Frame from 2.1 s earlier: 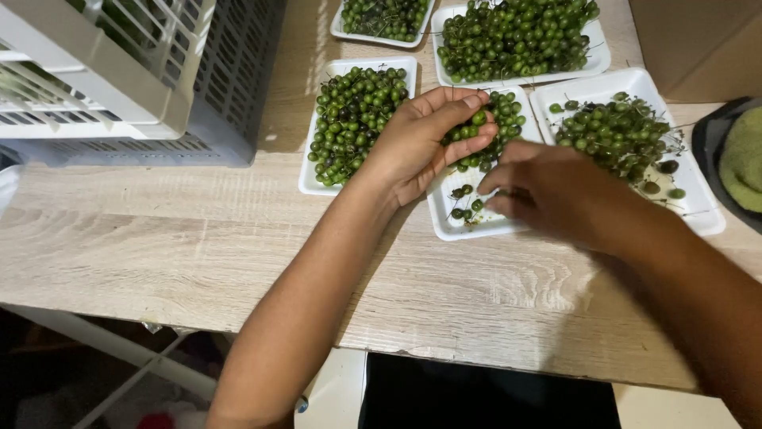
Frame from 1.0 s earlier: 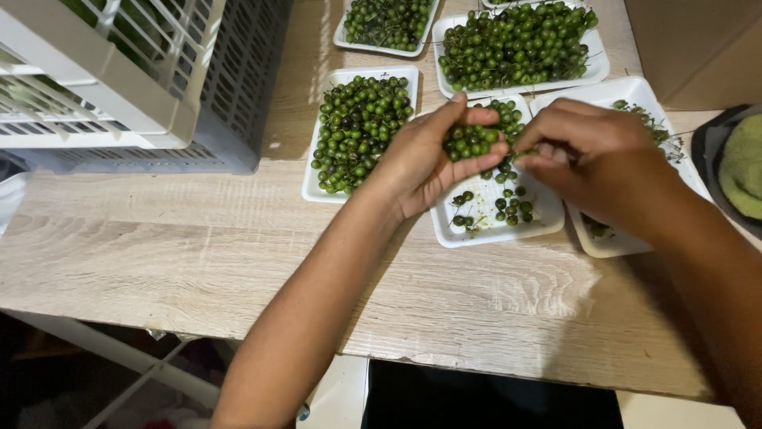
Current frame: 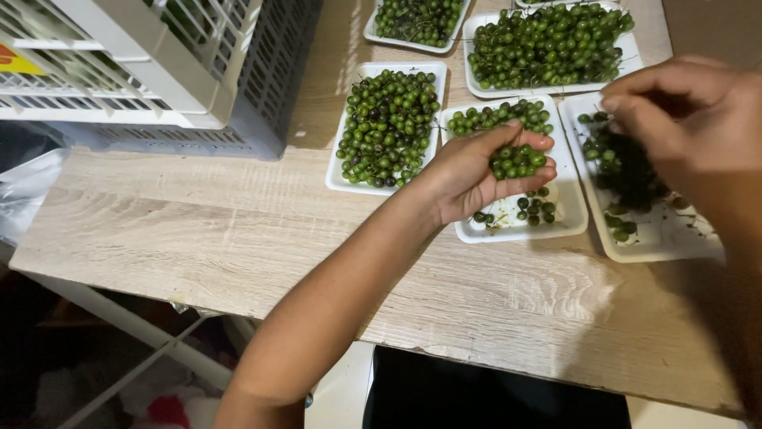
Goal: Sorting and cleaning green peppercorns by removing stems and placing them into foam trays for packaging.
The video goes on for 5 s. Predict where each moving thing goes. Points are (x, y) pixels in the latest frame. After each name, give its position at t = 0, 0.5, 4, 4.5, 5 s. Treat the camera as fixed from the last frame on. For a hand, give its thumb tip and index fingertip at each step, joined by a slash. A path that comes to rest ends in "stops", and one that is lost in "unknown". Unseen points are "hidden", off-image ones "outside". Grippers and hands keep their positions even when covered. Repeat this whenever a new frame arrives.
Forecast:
left hand: (519, 126)/(544, 148) (509, 105)/(537, 136) (398, 91)/(410, 93) (370, 56)/(387, 28) (345, 33)/(357, 39)
right hand: (609, 96)/(604, 99) (537, 182)/(525, 152) unknown

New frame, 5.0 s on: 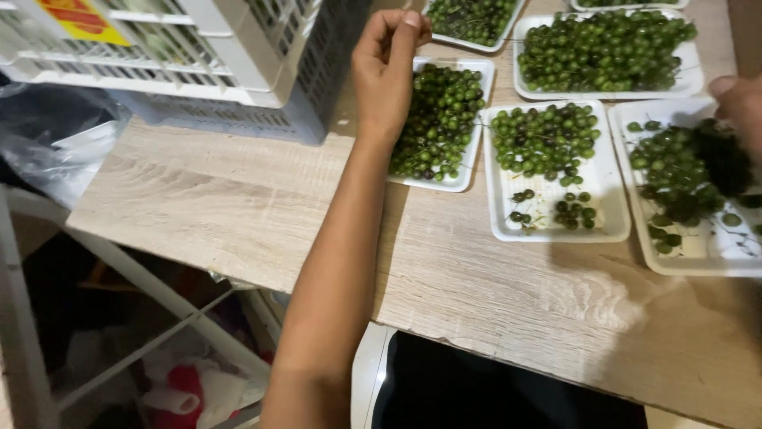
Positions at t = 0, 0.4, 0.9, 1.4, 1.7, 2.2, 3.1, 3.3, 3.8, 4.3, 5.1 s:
small handful of green peppercorns: hidden hidden hidden hidden hidden hidden (522, 113) (524, 116) (535, 132) (532, 121) (545, 137)
left hand: (408, 20)/(417, 28) (513, 103)/(497, 115) (538, 116)/(585, 82) (542, 113)/(580, 80) (547, 115)/(577, 95) (569, 98)/(598, 133) (530, 71)/(559, 92) (535, 74)/(565, 96) (554, 93)/(578, 120) (546, 90)/(568, 101) (562, 96)/(588, 115)
right hand: (719, 79)/(717, 112) (681, 136)/(703, 141) (613, 174)/(587, 182) (579, 185)/(566, 186) (559, 202)/(562, 192) (593, 155)/(590, 143) (587, 180)/(573, 170) (583, 190)/(567, 170) (602, 154)/(605, 135) (574, 182)/(581, 187) (623, 138)/(611, 130)

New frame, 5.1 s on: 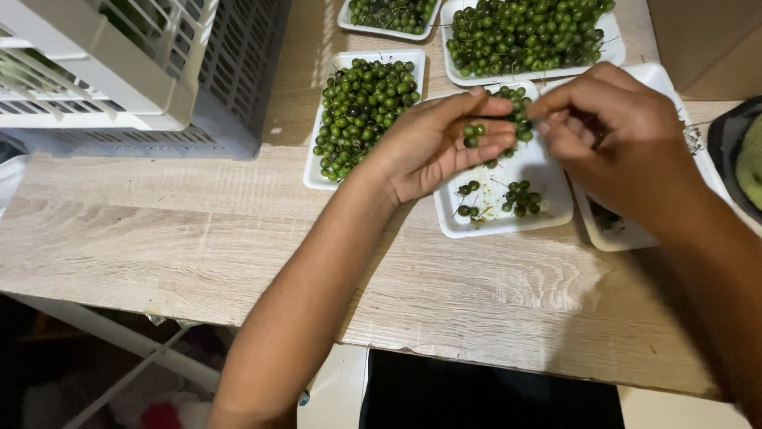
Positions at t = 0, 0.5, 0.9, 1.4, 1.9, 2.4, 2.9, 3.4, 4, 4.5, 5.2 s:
small handful of green peppercorns: (473, 135) (467, 132) (471, 136) (497, 154) (460, 124) (460, 128) (462, 129) (461, 129) (480, 135) (459, 120) (461, 121)
left hand: (482, 92)/(511, 108) (479, 93)/(502, 104) (483, 100)/(506, 111) (511, 120)/(530, 138) (472, 86)/(499, 96) (474, 89)/(500, 99) (479, 91)/(503, 101) (476, 94)/(501, 103) (485, 89)/(519, 115) (465, 75)/(496, 93) (468, 78)/(499, 97)
right hand: (546, 130)/(533, 122) (548, 177)/(533, 183) (543, 214)/(536, 213) (532, 142)/(533, 154) (524, 188)/(507, 182) (538, 174)/(530, 170) (525, 187)/(510, 179) (543, 145)/(523, 149) (557, 125)/(553, 116) (533, 174)/(501, 180) (545, 175)/(524, 177)

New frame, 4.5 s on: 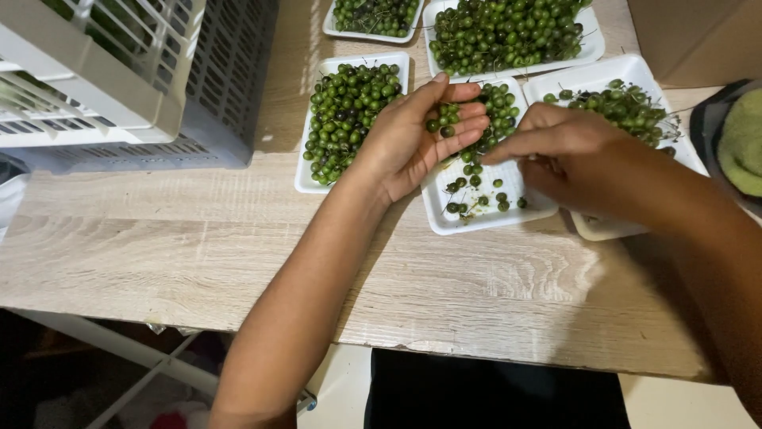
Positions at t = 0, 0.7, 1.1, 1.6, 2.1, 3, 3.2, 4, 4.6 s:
small handful of green peppercorns: (443, 119) (445, 120) (445, 121) (447, 120) (447, 121) (447, 120) (447, 121) (479, 149) (474, 143)
left hand: (445, 75)/(478, 91) (448, 77)/(481, 94) (452, 79)/(482, 95) (454, 82)/(484, 95) (456, 83)/(484, 97) (455, 82)/(485, 96) (455, 83)/(483, 97) (486, 107)/(510, 126) (471, 81)/(521, 126)
right hand: (517, 169)/(487, 176) (529, 169)/(510, 172) (528, 176)/(510, 187) (519, 182)/(509, 197) (488, 216)/(492, 208) (506, 210)/(521, 215) (521, 202)/(526, 215) (510, 121)/(501, 125) (497, 165)/(487, 152)

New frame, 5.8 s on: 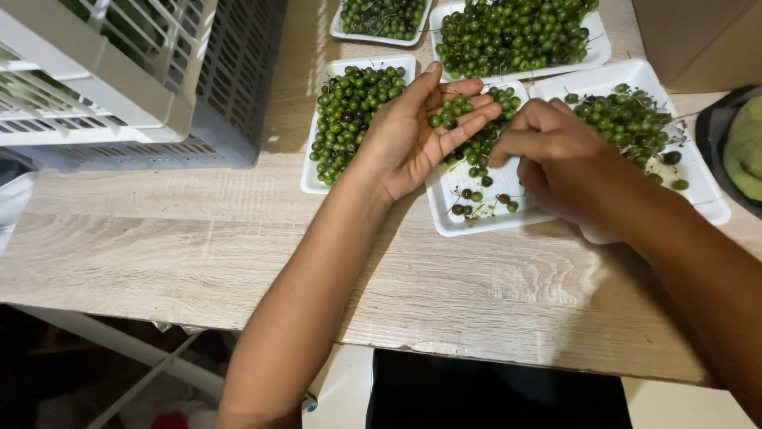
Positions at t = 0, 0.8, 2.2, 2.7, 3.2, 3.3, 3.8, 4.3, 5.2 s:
small handful of green peppercorns: (451, 111) (453, 115) (478, 140) (455, 115) (455, 117) (456, 117) (451, 115) stops
left hand: (437, 64)/(474, 87) (442, 67)/(480, 89) (477, 92)/(513, 120) (452, 76)/(484, 91) (455, 77)/(486, 92) (456, 77)/(487, 92) (451, 74)/(480, 88) stops
right hand: (519, 165)/(496, 175) (512, 178)/(482, 171) (517, 138)/(513, 136) (482, 216)/(472, 204) (495, 183)/(486, 197) (494, 181)/(488, 195) (543, 155)/(503, 134) (547, 160)/(522, 173) (512, 170)/(511, 170)

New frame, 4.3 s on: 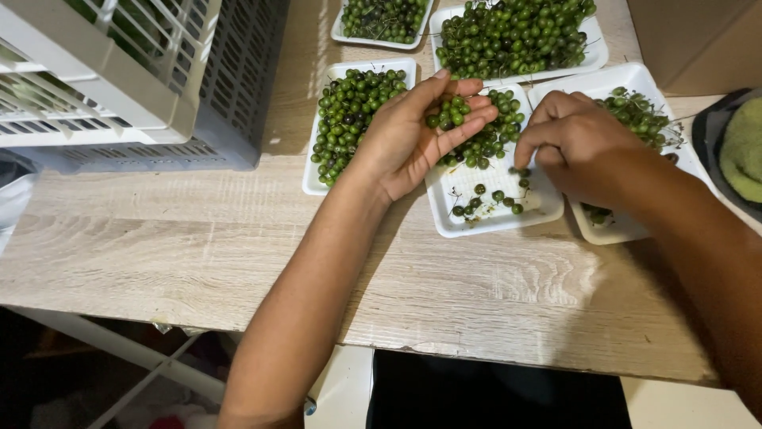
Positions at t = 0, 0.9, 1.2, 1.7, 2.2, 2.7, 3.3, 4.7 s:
small handful of green peppercorns: (448, 113) (449, 115) (450, 116) (451, 119) (453, 125) (469, 142) (451, 117) (452, 119)
single green peppercorn: hidden (501, 165) (504, 153) (503, 140) (508, 134) (504, 133) hidden hidden
left hand: (445, 72)/(479, 88) (447, 75)/(478, 91) (450, 78)/(479, 92) (455, 80)/(479, 93) (462, 91)/(485, 103) (483, 106)/(501, 127) (443, 73)/(476, 92) (450, 76)/(481, 93)
right hand: (547, 162)/(522, 175) (512, 172)/(511, 172) (521, 158)/(516, 161) (520, 149)/(520, 143) (517, 147)/(522, 140) (511, 142)/(509, 135) (533, 138)/(526, 135) (514, 170)/(491, 150)

